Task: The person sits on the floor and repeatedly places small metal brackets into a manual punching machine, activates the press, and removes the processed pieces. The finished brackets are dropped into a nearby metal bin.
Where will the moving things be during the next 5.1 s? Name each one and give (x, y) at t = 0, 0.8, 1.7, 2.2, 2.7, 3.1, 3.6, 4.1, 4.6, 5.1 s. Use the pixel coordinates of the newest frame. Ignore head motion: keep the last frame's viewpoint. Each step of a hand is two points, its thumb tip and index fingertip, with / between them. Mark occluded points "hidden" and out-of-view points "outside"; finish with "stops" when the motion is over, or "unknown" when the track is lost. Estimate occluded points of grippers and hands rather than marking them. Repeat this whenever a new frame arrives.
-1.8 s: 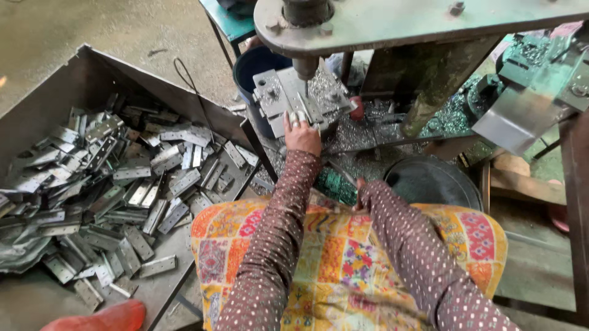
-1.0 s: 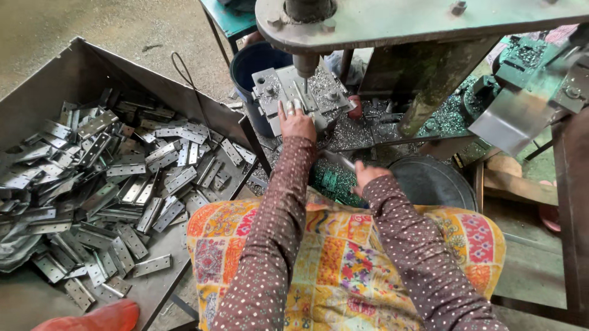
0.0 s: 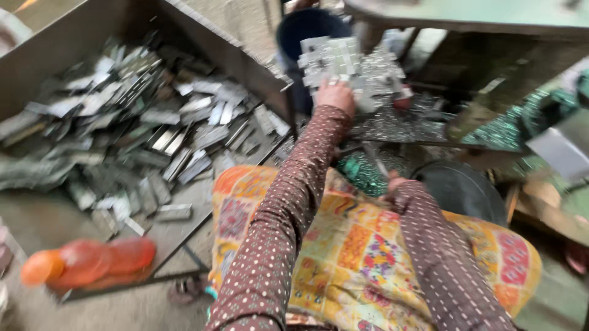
metal press lever handle: (378, 163) (382, 141) (383, 141) (382, 140) (380, 144) (381, 147) (374, 165) stops
steel hinge bracket with holes: (342, 58) (344, 58) (344, 58) (344, 58) (344, 58) (342, 56) (342, 56) (338, 42) hidden hidden
steel hinge bracket with holes: (240, 137) hidden (249, 124) (267, 115) (358, 99) (352, 88) (350, 87) (347, 72) (341, 57) (339, 49)
left hand: (352, 96)/(348, 97) (251, 133)/(250, 131) (262, 147)/(250, 124) (270, 128)/(255, 113) (362, 128)/(348, 109) (351, 111)/(345, 112) (352, 114)/(347, 115) (350, 101)/(343, 108) (340, 99)/(339, 99) (340, 84)/(337, 89)
right hand: (383, 185)/(396, 177) (395, 144)/(404, 149) (395, 142)/(403, 147) (394, 143)/(401, 147) (388, 146)/(396, 149) (384, 153)/(395, 154) (381, 185)/(396, 184) (382, 174)/(395, 184) (380, 183)/(394, 181) (378, 193)/(390, 187)

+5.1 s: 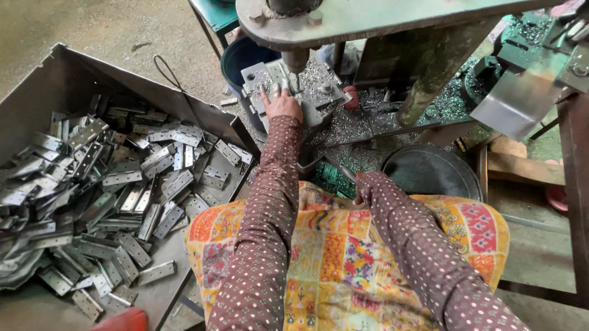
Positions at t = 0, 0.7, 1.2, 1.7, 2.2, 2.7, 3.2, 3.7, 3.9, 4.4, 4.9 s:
metal press lever handle: (344, 171) (342, 162) (340, 158) (342, 159) (342, 169) (344, 174) (343, 171) (342, 161) (344, 176) (343, 162) (341, 159)
steel hinge bracket with holes: (281, 78) (303, 121) (282, 108) (297, 110) (294, 103) (297, 108) (295, 105) (297, 110) (298, 106) (293, 97) (290, 90)
left hand: (293, 107)/(292, 111) (308, 130)/(306, 125) (287, 127)/(280, 110) (307, 132)/(302, 129) (303, 127)/(300, 129) (307, 133)/(301, 135) (306, 131)/(300, 140) (310, 135)/(302, 143) (310, 134)/(304, 140) (307, 122)/(302, 125) (296, 121)/(294, 118)
right hand: (355, 200)/(365, 191) (348, 161)/(357, 158) (349, 160)/(357, 158) (349, 162)/(358, 160) (353, 194)/(365, 176) (353, 179)/(362, 186) (356, 175)/(363, 182) (362, 162)/(360, 180) (358, 179)/(365, 188) (349, 175)/(366, 177) (350, 174)/(367, 173)

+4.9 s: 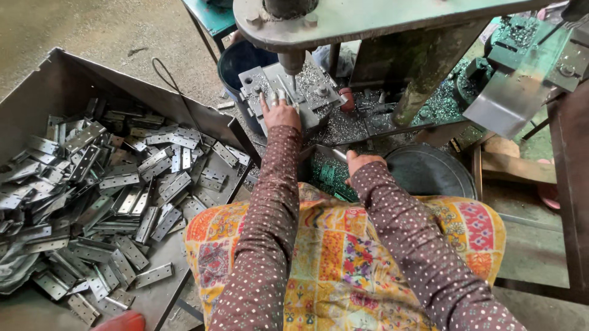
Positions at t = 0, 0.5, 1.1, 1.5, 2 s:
metal press lever handle: (337, 154) (340, 155) (349, 154) (336, 151) (339, 151)
steel hinge bracket with holes: (176, 186) (176, 186) (176, 186) (177, 179) (178, 172)
left hand: (291, 118)/(289, 115) (295, 114)/(291, 115) (250, 127)/(241, 124) (196, 179)/(175, 174) (191, 163)/(185, 161)
right hand: (346, 170)/(363, 168) (350, 181)/(362, 165) (351, 160)/(362, 155) (348, 153)/(359, 155) (351, 152)/(361, 154)

